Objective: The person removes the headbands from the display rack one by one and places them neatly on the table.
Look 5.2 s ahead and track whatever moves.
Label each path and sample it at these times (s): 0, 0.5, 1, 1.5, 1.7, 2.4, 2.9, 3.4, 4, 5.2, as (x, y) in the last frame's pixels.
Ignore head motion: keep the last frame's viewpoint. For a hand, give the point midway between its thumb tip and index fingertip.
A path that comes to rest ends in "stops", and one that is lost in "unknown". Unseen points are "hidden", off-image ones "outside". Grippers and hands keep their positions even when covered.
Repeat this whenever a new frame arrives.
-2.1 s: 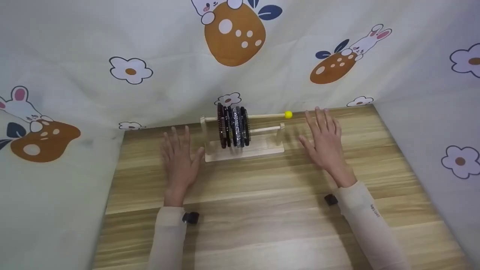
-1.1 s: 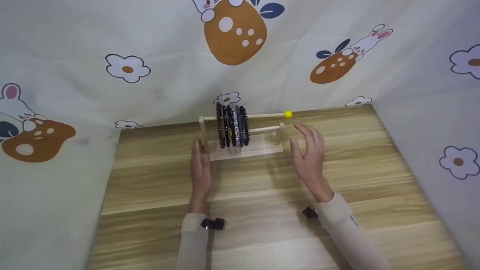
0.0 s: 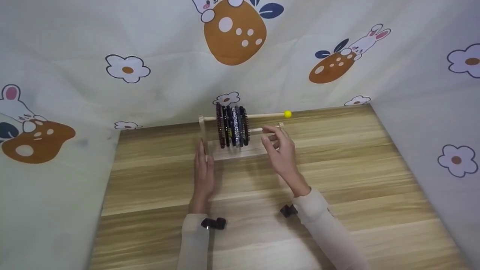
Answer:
black toothed headband: (245, 125) (245, 125) (245, 125) (245, 125) (246, 125) (250, 124) (254, 122) (257, 120) (258, 119) (265, 118)
right hand: (259, 134) (249, 130) (243, 131) (243, 131) (243, 131) (248, 130) (253, 128) (256, 125) (258, 124) (267, 124)

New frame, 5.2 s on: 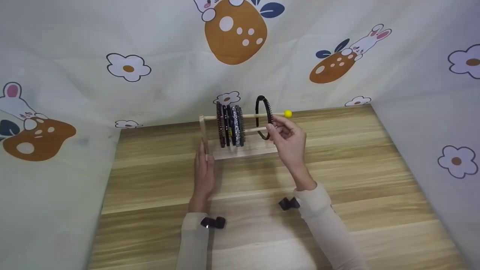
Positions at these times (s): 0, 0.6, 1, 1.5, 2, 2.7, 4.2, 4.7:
black toothed headband: (265, 117) (272, 114) (277, 113) (284, 110) (291, 107) (301, 109) (309, 126) (311, 128)
right hand: (267, 123) (274, 121) (279, 119) (285, 117) (292, 115) (301, 118) (309, 140) (313, 142)

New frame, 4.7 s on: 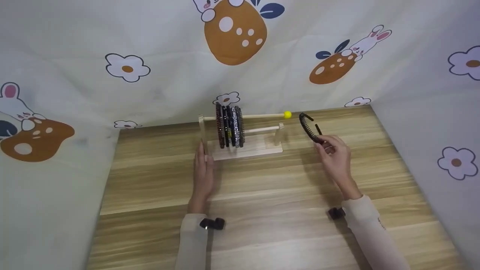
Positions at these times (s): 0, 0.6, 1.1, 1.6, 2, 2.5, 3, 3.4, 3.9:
black toothed headband: (311, 129) (309, 133) (305, 137) (300, 140) stops
right hand: (313, 143) (314, 146) (310, 149) (306, 154) (304, 155) (303, 155) (302, 153) (302, 149) (305, 141)

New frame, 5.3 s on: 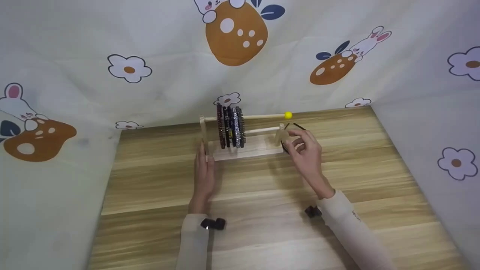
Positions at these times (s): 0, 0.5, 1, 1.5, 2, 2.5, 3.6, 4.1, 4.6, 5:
dark gray rhinestone headband: (241, 127) (241, 127) (241, 127) (241, 127) (241, 127) (241, 126) (246, 126) (251, 123) (256, 119) (262, 117)
right hand: (284, 138) (269, 138) (260, 139) (252, 139) (246, 135) (241, 133) (243, 132) (252, 126) (259, 122) (266, 119)

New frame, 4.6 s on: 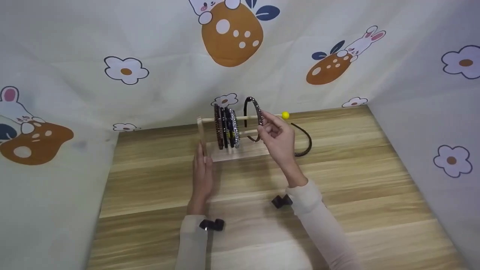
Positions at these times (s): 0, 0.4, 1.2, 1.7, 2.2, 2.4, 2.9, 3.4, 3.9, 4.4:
dark gray rhinestone headband: (253, 119) (259, 117) (285, 109) (303, 108) (316, 114) (321, 116) (329, 119) (335, 117) stops
right hand: (257, 122) (263, 119) (292, 113) (307, 112) (317, 123) (325, 126) (333, 129) (340, 130) (338, 134) (337, 139)

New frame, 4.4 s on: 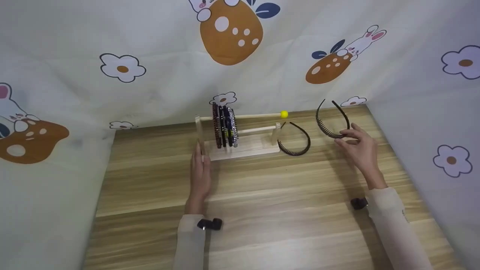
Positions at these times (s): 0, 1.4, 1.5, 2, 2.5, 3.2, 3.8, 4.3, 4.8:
dark gray rhinestone headband: (333, 120) (329, 136) stops
right hand: (335, 138) (333, 151) (333, 152) (332, 154) (332, 152) (319, 140) (271, 145) (240, 141) (232, 137)

